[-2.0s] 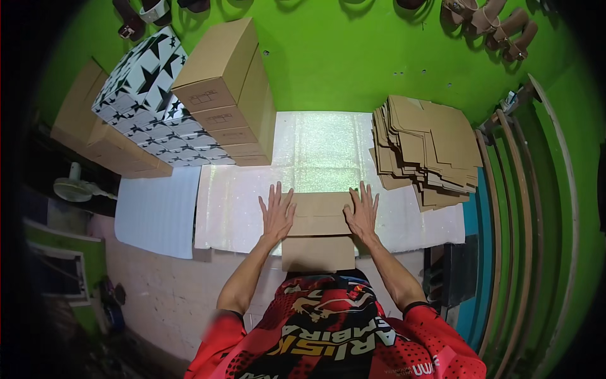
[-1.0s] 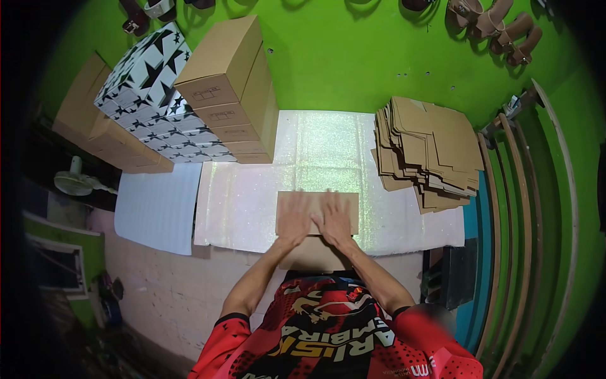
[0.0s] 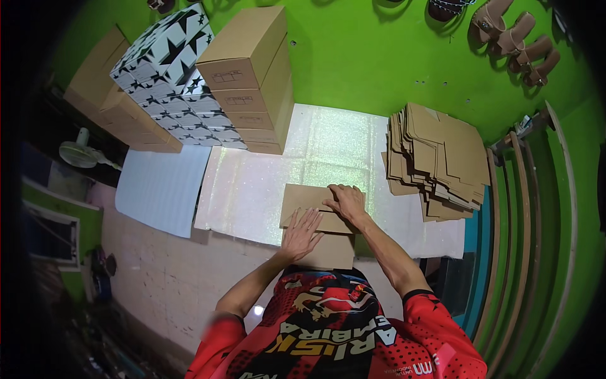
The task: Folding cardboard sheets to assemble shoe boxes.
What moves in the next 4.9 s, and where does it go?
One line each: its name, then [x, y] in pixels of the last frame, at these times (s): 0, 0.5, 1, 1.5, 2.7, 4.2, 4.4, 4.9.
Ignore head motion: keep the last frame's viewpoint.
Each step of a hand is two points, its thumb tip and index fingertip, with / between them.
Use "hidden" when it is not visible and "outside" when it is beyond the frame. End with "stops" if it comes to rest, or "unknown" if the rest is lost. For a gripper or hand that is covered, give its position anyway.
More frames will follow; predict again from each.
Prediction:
left hand: [322, 235]/[321, 213] [324, 233]/[324, 211] [331, 242]/[333, 204] [326, 237]/[328, 212] [307, 236]/[316, 195] [294, 227]/[281, 201] [293, 226]/[282, 201] [294, 200]/[281, 187]
right hand: [324, 202]/[332, 187] [322, 197]/[326, 183] [352, 204]/[359, 189] [343, 205]/[350, 190] [321, 233]/[325, 194] [353, 232]/[364, 210] [353, 230]/[364, 209] [360, 206]/[378, 190]

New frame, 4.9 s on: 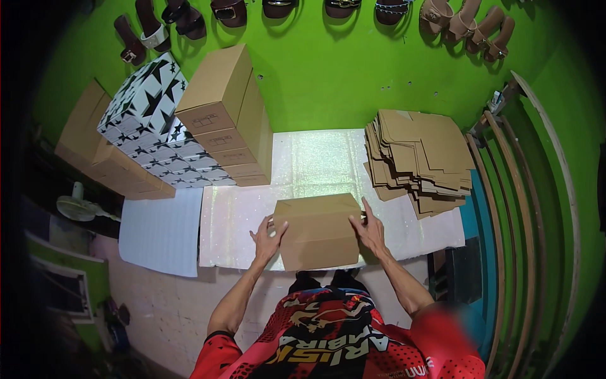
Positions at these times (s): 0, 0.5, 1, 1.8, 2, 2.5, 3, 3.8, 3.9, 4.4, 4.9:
brown cardboard shoe box: [318, 229] [313, 226] [315, 229] [316, 227] [317, 226] [314, 215] [313, 211] [314, 209] stops
left hand: [287, 225]/[273, 215] [264, 205]/[272, 212] [271, 224]/[268, 219] [276, 244]/[275, 231] [277, 245]/[275, 233] [280, 243]/[276, 229] [278, 244]/[278, 227] [288, 244]/[279, 226] [287, 244]/[278, 225] [287, 244]/[281, 218] [280, 208]/[278, 200]
right hand: [351, 218]/[365, 199] [352, 193]/[359, 211] [364, 212]/[360, 205] [363, 230]/[356, 216] [358, 220]/[357, 209] [343, 195]/[345, 186] [350, 230]/[350, 210] [351, 234]/[355, 219] [351, 234]/[355, 217] [348, 231]/[349, 209] [351, 196]/[349, 191]

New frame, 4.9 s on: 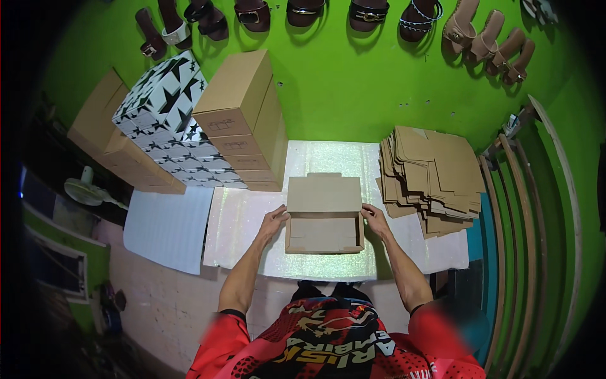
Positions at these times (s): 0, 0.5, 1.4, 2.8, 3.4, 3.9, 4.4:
brown cardboard shoe box: [324, 218] [322, 232] [323, 233] [316, 231] [305, 196] [299, 170] [295, 158]
left hand: [289, 216]/[288, 208] [282, 218]/[286, 212] [312, 256]/[314, 233] [316, 258]/[313, 238] [296, 238]/[302, 220] [302, 224]/[299, 195] [295, 209]/[294, 182]
right hand: [360, 210]/[359, 205] [360, 214]/[358, 211] [332, 256]/[330, 234] [323, 274]/[317, 253] [314, 235]/[308, 215] [301, 209]/[302, 193] [299, 192]/[297, 179]

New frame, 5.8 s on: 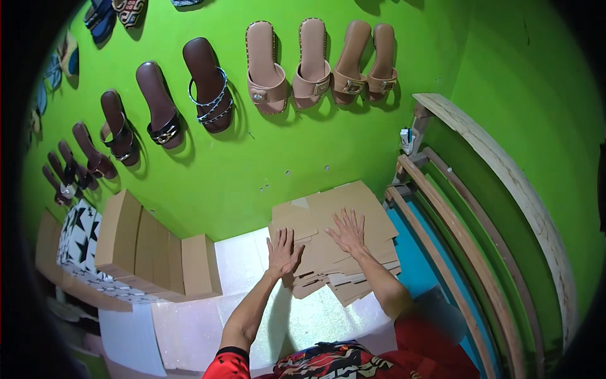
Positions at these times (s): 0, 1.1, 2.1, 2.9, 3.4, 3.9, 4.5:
brown cardboard shoe box blank: [333, 230] [328, 267] [266, 341] [237, 342] [242, 336] [241, 344] [238, 347]
right hand: [326, 230]/[335, 213] [315, 270]/[325, 236] [264, 343]/[256, 314] [245, 350]/[245, 346] [253, 346]/[250, 340] [251, 353]/[246, 347] [241, 362]/[244, 340]

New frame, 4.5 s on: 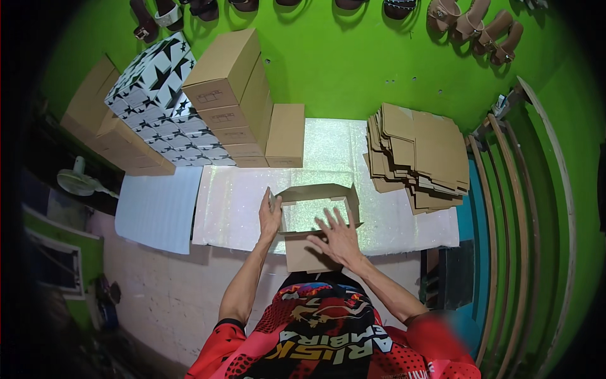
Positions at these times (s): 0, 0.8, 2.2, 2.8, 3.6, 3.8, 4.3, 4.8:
left hand: [278, 197]/[266, 188] [277, 203]/[263, 187] [301, 227]/[278, 202] [284, 223]/[266, 202] [280, 210]/[273, 191] [280, 210]/[277, 191] [273, 202]/[272, 187] [298, 220]/[296, 201]
right hand: [309, 240]/[318, 216] [303, 205]/[312, 183] [335, 218]/[355, 197] [320, 216]/[341, 196] [312, 264]/[309, 240] [310, 262]/[301, 243] [295, 238]/[303, 213] [293, 236]/[300, 210]

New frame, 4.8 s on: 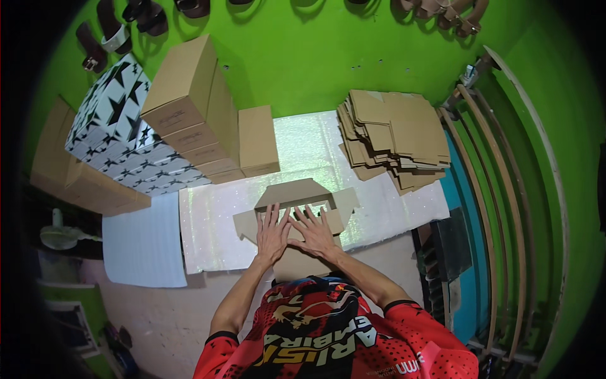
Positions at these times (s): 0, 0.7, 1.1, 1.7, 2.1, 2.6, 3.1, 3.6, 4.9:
left hand: [288, 226]/[282, 208] [305, 232]/[298, 211] [312, 242]/[301, 213] [311, 240]/[299, 213] [283, 250]/[275, 230] [284, 250]/[263, 226] [295, 243]/[275, 215] [292, 246]/[279, 214] [294, 245]/[284, 216]
right hand: [288, 243]/[288, 216] [329, 223]/[339, 205] [314, 220]/[327, 195] [311, 228]/[317, 202] [310, 238]/[308, 212] stops

